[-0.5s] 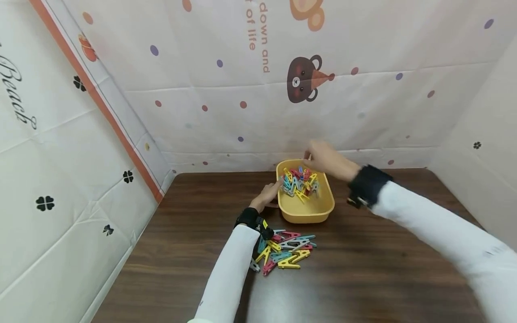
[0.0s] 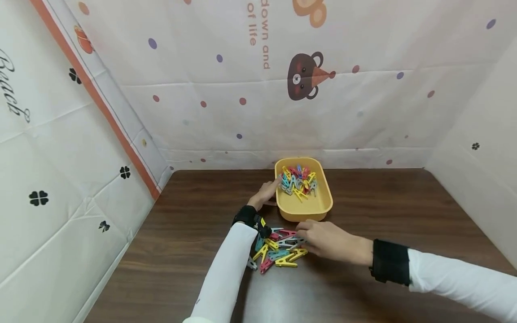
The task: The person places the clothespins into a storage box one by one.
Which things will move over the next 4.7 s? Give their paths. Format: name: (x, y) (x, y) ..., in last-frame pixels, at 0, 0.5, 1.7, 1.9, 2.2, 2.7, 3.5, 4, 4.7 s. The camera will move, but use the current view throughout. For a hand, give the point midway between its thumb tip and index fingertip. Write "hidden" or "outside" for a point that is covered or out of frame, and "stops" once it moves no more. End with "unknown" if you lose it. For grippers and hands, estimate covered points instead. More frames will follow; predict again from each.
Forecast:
gray clothespin: (292, 242) (296, 242) (300, 157) hidden hidden hidden hidden hidden hidden
red clothespin: hidden hidden (300, 247) (300, 247) (300, 247) (300, 247) (318, 259) (325, 271) (318, 162)
right hand: (303, 246) (301, 251) (300, 164) unknown

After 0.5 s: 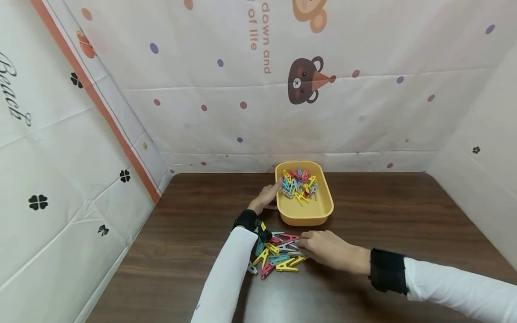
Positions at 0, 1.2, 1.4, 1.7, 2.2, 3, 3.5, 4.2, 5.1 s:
gray clothespin: (296, 246) (301, 161) hidden hidden hidden hidden hidden hidden hidden
red clothespin: hidden (301, 251) (301, 251) (301, 251) (301, 251) (319, 264) (326, 275) (318, 166) hidden
right hand: (302, 255) (301, 167) unknown

